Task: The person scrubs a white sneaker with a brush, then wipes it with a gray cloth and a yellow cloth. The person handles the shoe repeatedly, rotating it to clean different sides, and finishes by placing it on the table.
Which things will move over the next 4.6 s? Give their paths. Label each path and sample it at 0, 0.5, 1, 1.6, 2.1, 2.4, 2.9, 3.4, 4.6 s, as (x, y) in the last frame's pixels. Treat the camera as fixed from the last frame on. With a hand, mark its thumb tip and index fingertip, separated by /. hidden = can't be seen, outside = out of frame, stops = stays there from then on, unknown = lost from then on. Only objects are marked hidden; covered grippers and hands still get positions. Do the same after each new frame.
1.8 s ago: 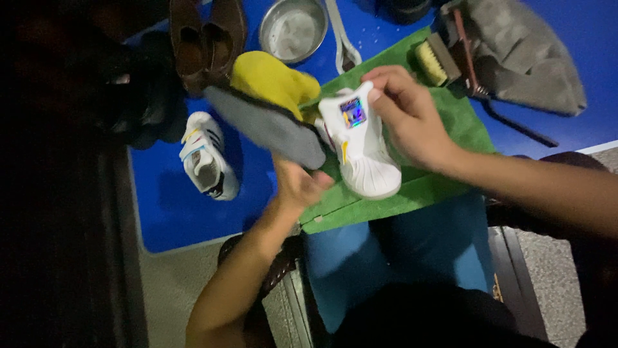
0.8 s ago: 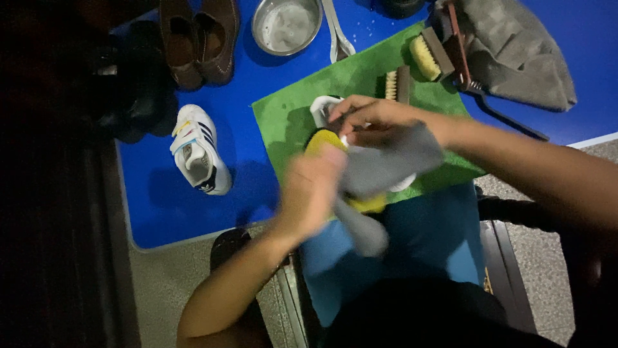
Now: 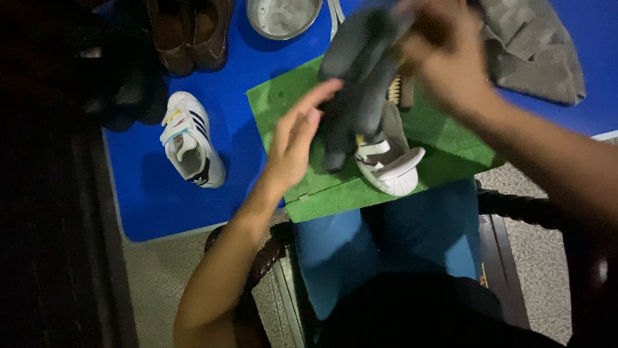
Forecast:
white sneaker with black stripes: (384, 153) (384, 153) (384, 153) (384, 153) (384, 153) (384, 153) (384, 153) (384, 153) (399, 189)
two-sided gray and yellow cloth: (357, 82) (358, 73) (412, 60) (396, 88) (356, 86) (364, 67) (414, 72) (393, 112) (365, 133)
left hand: (312, 112)/(333, 83) (336, 118)/(327, 89) (325, 125)/(330, 130) (365, 155)/(346, 110) (265, 114)/(264, 100) (276, 120)/(228, 81) (354, 118)/(353, 83) (390, 96)/(367, 107) (392, 188)/(395, 161)
right hand: (408, 48)/(405, 31) (362, 97)/(346, 67) (479, 5)/(475, 27) (409, 34)/(393, 36) unknown

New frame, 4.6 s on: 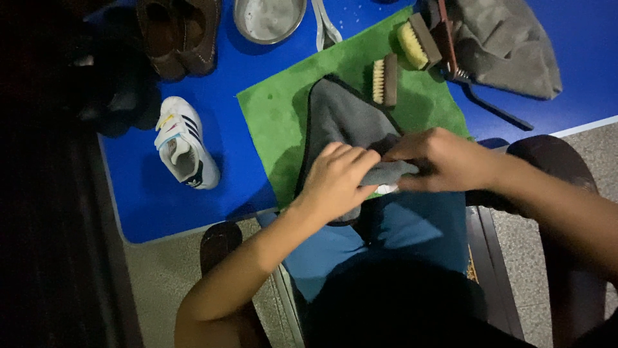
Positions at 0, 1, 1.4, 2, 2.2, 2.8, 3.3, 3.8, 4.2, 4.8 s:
white sneaker with black stripes: (380, 189) (357, 130) (357, 131) (357, 127) (354, 127) (357, 131) (354, 128) (353, 116) (353, 106) (343, 114)
left hand: (375, 188)/(377, 163) (384, 178)/(376, 161) (370, 174)/(372, 161) (352, 159)/(369, 147) (346, 159)/(366, 139) (365, 177)/(369, 156) (360, 168)/(362, 154) (336, 146)/(340, 158) (331, 165)/(359, 148) (348, 167)/(358, 158)
right hand: (396, 185)/(385, 172) (397, 177)/(384, 157) (407, 160)/(384, 153) (378, 167)/(385, 170) (377, 164)/(387, 164) (388, 173)/(389, 164) (385, 168)/(375, 151) (380, 170)/(370, 129) (377, 165)/(367, 156) (384, 162)/(364, 148)

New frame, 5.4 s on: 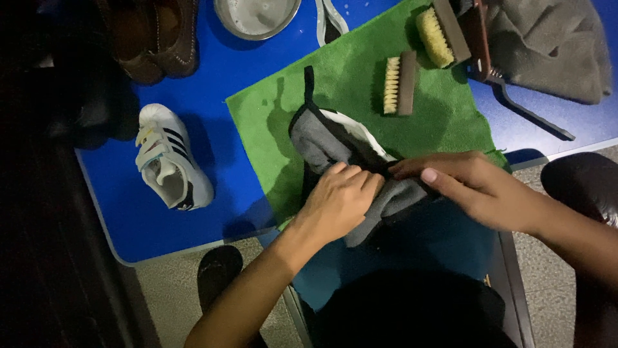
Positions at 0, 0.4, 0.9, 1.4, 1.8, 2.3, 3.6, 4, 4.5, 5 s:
white sneaker with black stripes: (359, 147) (359, 146) (359, 156) (364, 157) (367, 160) (356, 173) (385, 205) (377, 203) (371, 175) (357, 185)
two-sided gray and yellow cloth: (350, 169) (351, 167) (349, 171) (354, 174) (346, 167) (215, 157) (323, 151) (320, 149) (321, 143) (315, 145)
left hand: (362, 205)/(371, 192) (375, 218)/(391, 175) (386, 214)/(373, 191) (378, 212)/(382, 199) (325, 192)/(334, 169) (270, 185)/(263, 142) (365, 153)/(386, 126) (368, 129)/(362, 122) (335, 138)/(340, 102) (320, 121)/(331, 103)
right hand: (425, 175)/(394, 176) (427, 169)/(397, 173) (423, 171)/(397, 175) (425, 179)/(397, 179) (429, 183)/(401, 184) (443, 171)/(407, 176) (410, 182)/(401, 166) (402, 187)/(399, 173) (407, 188)/(401, 171) (402, 188)/(394, 171)

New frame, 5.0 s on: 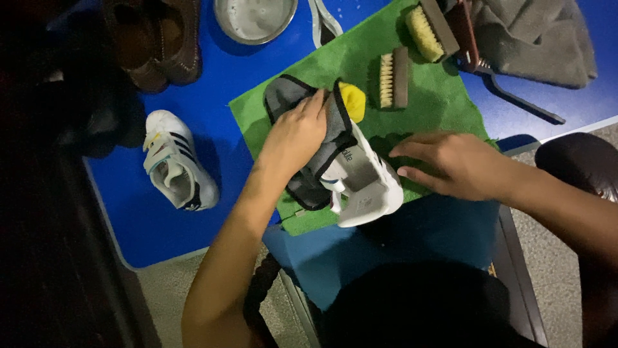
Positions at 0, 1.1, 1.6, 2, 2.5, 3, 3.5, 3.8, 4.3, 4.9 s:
white sneaker with black stripes: (355, 169) (352, 174) (357, 168) (370, 190) (359, 184) (359, 176) (363, 175) (364, 176) (370, 178) (370, 178)
two-sided gray and yellow cloth: (314, 137) (311, 128) (313, 132) (325, 144) (327, 145) (321, 151) (324, 138) (327, 135) (339, 137) (332, 132)
left hand: (317, 114)/(327, 96) (314, 130)/(321, 101) (314, 124)/(323, 111) (378, 159)/(351, 128) (325, 131)/(316, 104) (320, 123)/(313, 107) (331, 123)/(287, 93) (322, 160)/(336, 150) (317, 162)/(329, 142) (329, 176)/(352, 158)
right hand: (398, 171)/(391, 157) (410, 179)/(395, 159) (409, 181)/(393, 159) (386, 148)/(354, 113) (352, 143)/(356, 116) (347, 123)/(362, 124) (368, 131)/(376, 122) (366, 143)/(378, 131) (375, 115)/(403, 125) (377, 152)/(392, 136)

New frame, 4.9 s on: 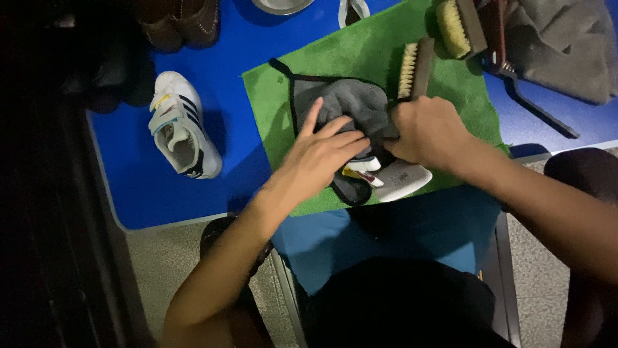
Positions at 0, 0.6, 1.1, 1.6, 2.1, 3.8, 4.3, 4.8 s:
white sneaker with black stripes: (379, 166) (382, 166) (385, 163) (389, 162) (389, 158) (371, 124) (372, 102) (354, 87)
left hand: (337, 160)/(363, 144) (335, 159)/(350, 152) (345, 166)/(349, 161) (353, 168)/(359, 158) (331, 160)/(360, 146) (349, 135)/(340, 114) (351, 147)/(330, 111) (346, 129)/(322, 98)
right hand: (387, 142)/(404, 128) (388, 141)/(401, 127) (389, 141)/(399, 127) (389, 142)/(400, 126) (388, 124)/(400, 118) unknown

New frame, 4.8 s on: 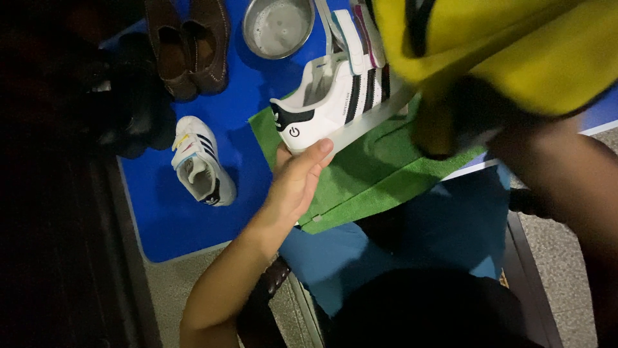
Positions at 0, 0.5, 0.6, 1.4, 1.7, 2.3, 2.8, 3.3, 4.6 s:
white sneaker with black stripes: (340, 102) (323, 101) (330, 110) (322, 95) (327, 101) (346, 102) (347, 105) (355, 111) (356, 107)
two-sided gray and yellow cloth: hidden (396, 123) (371, 142) (390, 138) (365, 154) (377, 126) (399, 118) (385, 134) (389, 125)
left hand: (339, 136)/(318, 117) (349, 157)/(320, 121) (356, 160)/(326, 122) (349, 146)/(315, 120) (348, 143)/(322, 123) (355, 163)/(332, 117) (355, 161)/(312, 108) (355, 171)/(317, 111) (350, 168)/(323, 108)

